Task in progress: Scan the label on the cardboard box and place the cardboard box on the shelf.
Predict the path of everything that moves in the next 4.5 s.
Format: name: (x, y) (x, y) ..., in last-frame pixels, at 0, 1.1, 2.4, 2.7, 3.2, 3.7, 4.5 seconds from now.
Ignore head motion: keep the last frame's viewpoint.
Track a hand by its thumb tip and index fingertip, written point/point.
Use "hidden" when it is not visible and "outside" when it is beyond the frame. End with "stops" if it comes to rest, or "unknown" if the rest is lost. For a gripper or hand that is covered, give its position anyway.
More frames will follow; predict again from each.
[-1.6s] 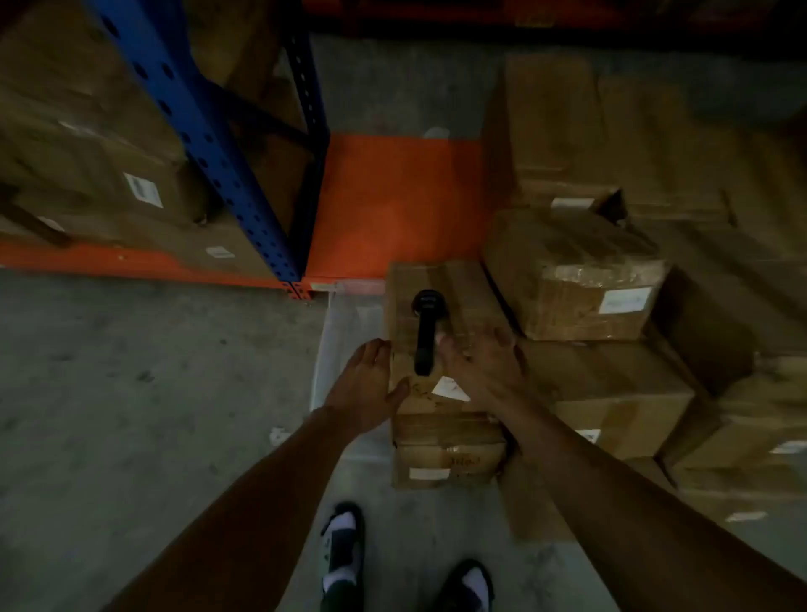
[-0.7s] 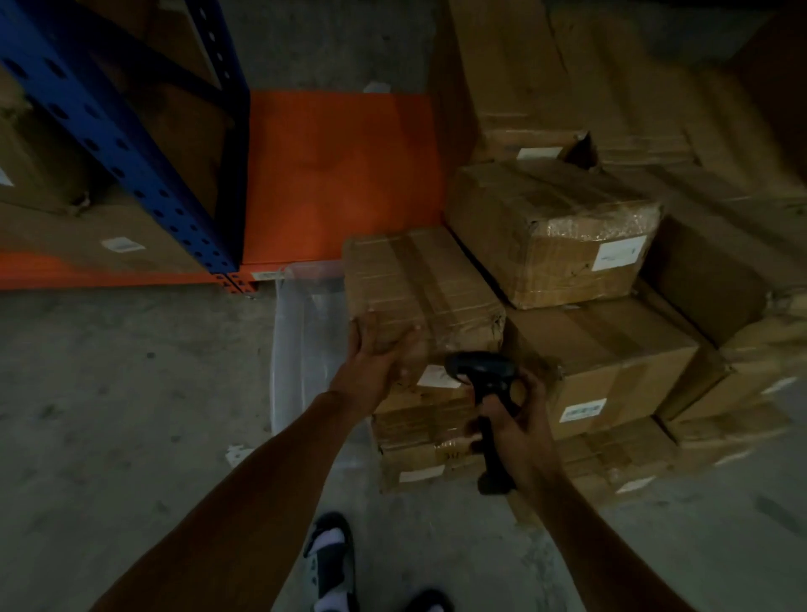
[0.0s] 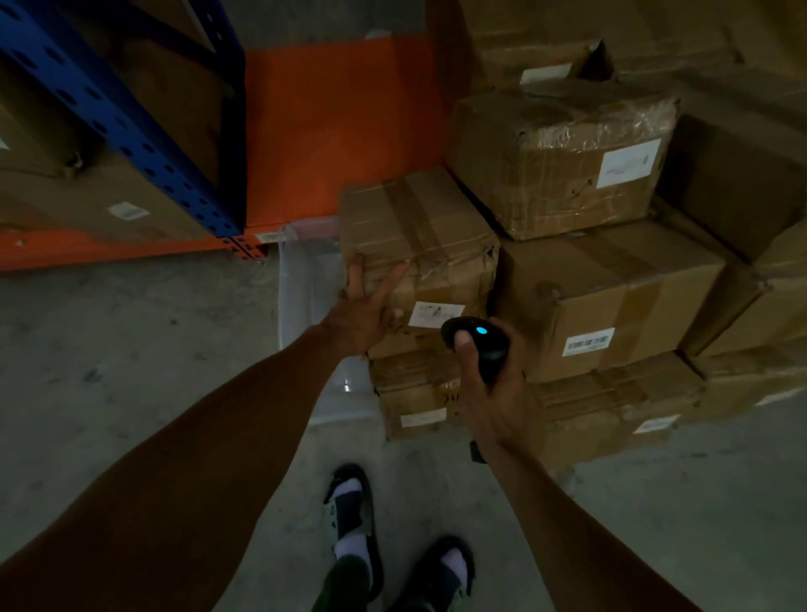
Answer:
black handheld barcode scanner: (483, 353) (476, 359) (442, 311) stops
cardboard box with tilted white label: (419, 261) (393, 265) (377, 264) (378, 268) (354, 264) (341, 192) hidden
left hand: (399, 308)/(402, 260) (342, 299)/(356, 250) (322, 256)/(291, 213) (333, 259)/(314, 238) (306, 257)/(292, 232) (228, 158)/(199, 115) unknown
right hand: (465, 339)/(489, 317) (461, 368)/(500, 335) (396, 233)/(446, 221) (389, 250)/(440, 230) (379, 250)/(421, 218) (389, 148)/(451, 93) unknown

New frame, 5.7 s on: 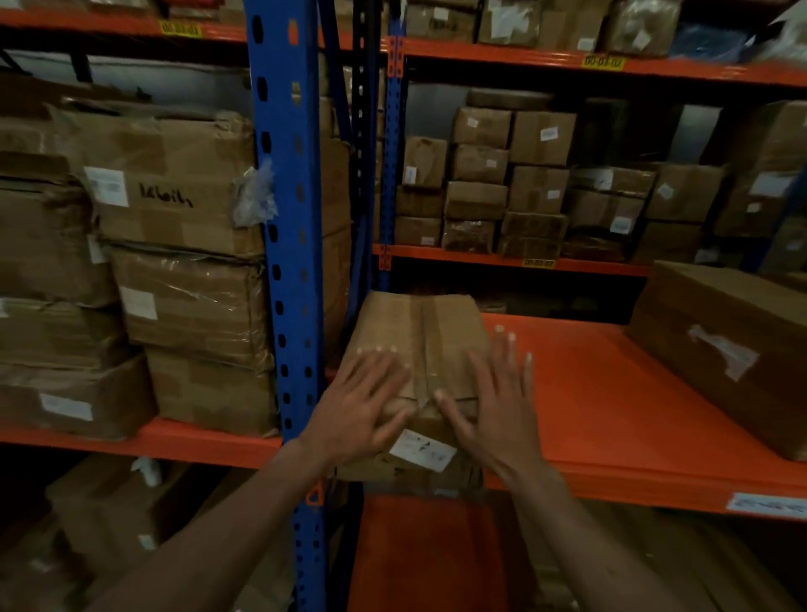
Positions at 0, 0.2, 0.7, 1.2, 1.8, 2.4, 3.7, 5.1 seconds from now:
cardboard box with tilted white label: (416, 389) (415, 382) (399, 365) (399, 363) (398, 372) stops
left hand: (411, 401)/(406, 357) (403, 415)/(395, 367) (389, 383)/(380, 339) (386, 384)/(379, 339) outside/(432, 561) outside outside outside
right hand: (437, 394)/(464, 345) (425, 415)/(440, 367) (407, 384)/(419, 343) (404, 382)/(418, 341) outside/(541, 574) outside outside outside

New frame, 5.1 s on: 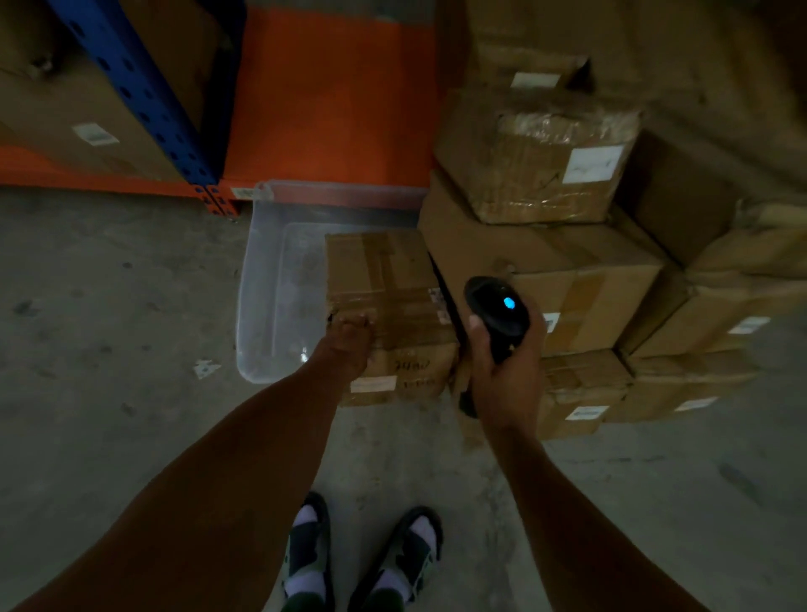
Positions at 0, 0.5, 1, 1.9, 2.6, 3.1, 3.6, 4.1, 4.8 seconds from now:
black handheld barcode scanner: (497, 324) (560, 230) (534, 237) stops
cardboard box with handwritten numbers: (391, 315) (391, 315) (391, 315) (376, 317) (360, 325) (314, 248) hidden hidden hidden
right hand: (474, 324)/(517, 300) (524, 205)/(567, 185) (506, 223)/(557, 189) (386, 327)/(415, 304) (364, 327)/(398, 302) (253, 189)/(390, 147) unknown

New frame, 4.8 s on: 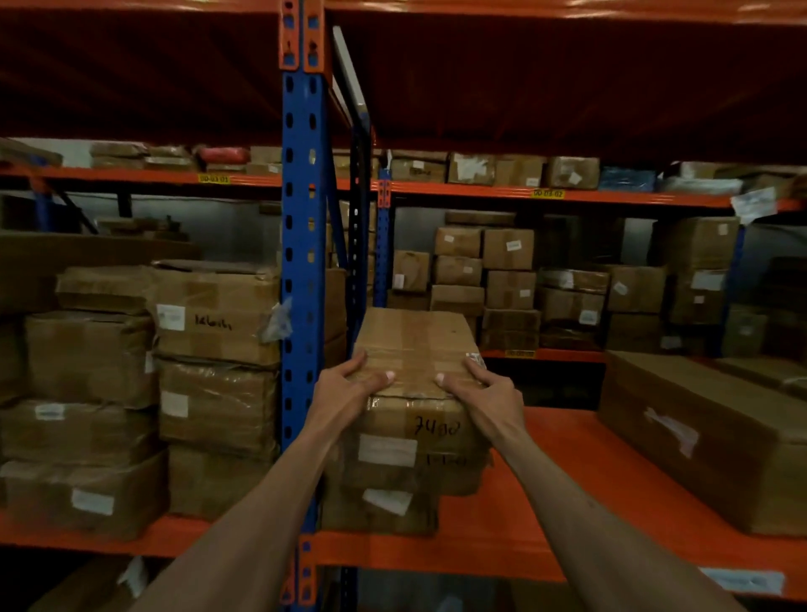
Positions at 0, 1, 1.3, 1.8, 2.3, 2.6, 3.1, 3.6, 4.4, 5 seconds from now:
cardboard box with handwritten numbers: (414, 404) (388, 384) (389, 384) (381, 382) stops
left hand: (395, 370)/(365, 352) (365, 367)/(350, 343) (365, 366)/(353, 340) (470, 580)/(447, 539) outside outside outside outside outside outside
right hand: (437, 374)/(463, 359) (412, 352)/(436, 325) (413, 355)/(434, 334) (544, 517)/(563, 491) outside outside outside outside outside outside

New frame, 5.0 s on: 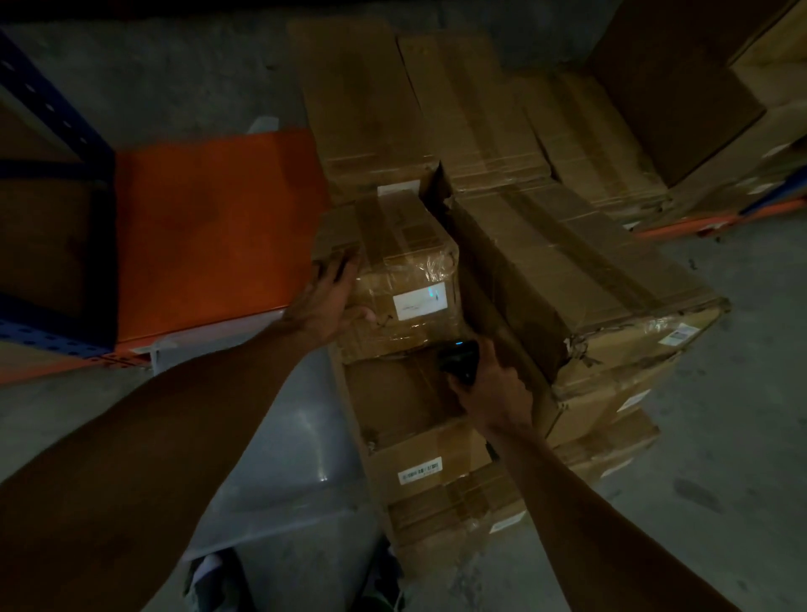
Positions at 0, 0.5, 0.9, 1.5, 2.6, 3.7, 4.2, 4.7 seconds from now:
black handheld barcode scanner: (463, 366) (453, 359) (462, 383) stops
cardboard box with shiny clear tape: (388, 275) (384, 278) (387, 280) (383, 276) (342, 183) hidden hidden hidden
left hand: (376, 313)/(359, 251) (367, 317)/(349, 252) (357, 287)/(310, 246) (351, 262)/(327, 234) unknown
right hand: (447, 375)/(476, 331) (424, 362)/(478, 329) (398, 254)/(439, 216) (391, 253)/(419, 217) unknown

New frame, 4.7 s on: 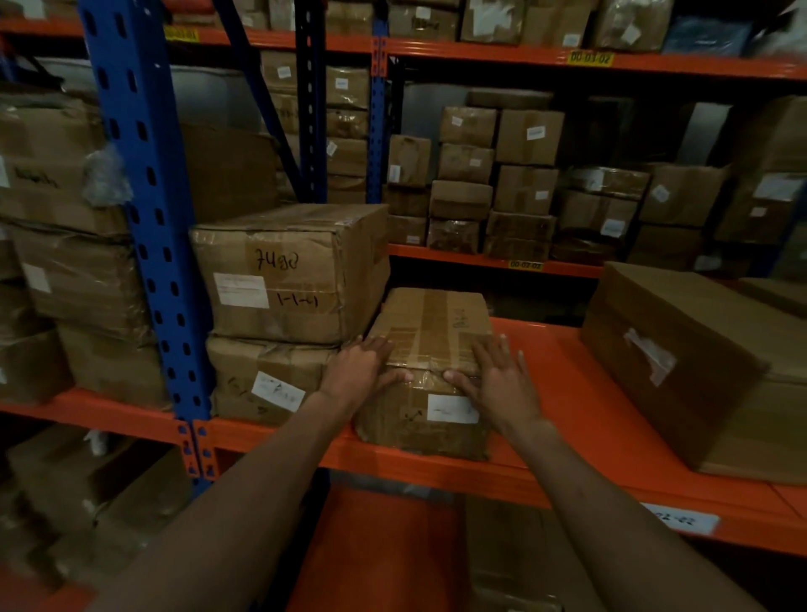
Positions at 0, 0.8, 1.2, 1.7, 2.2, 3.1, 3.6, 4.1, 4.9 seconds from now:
left hand: (413, 373)/(392, 339) outside outside outside outside outside outside outside outside
right hand: (447, 369)/(471, 339) outside outside outside outside outside outside outside outside

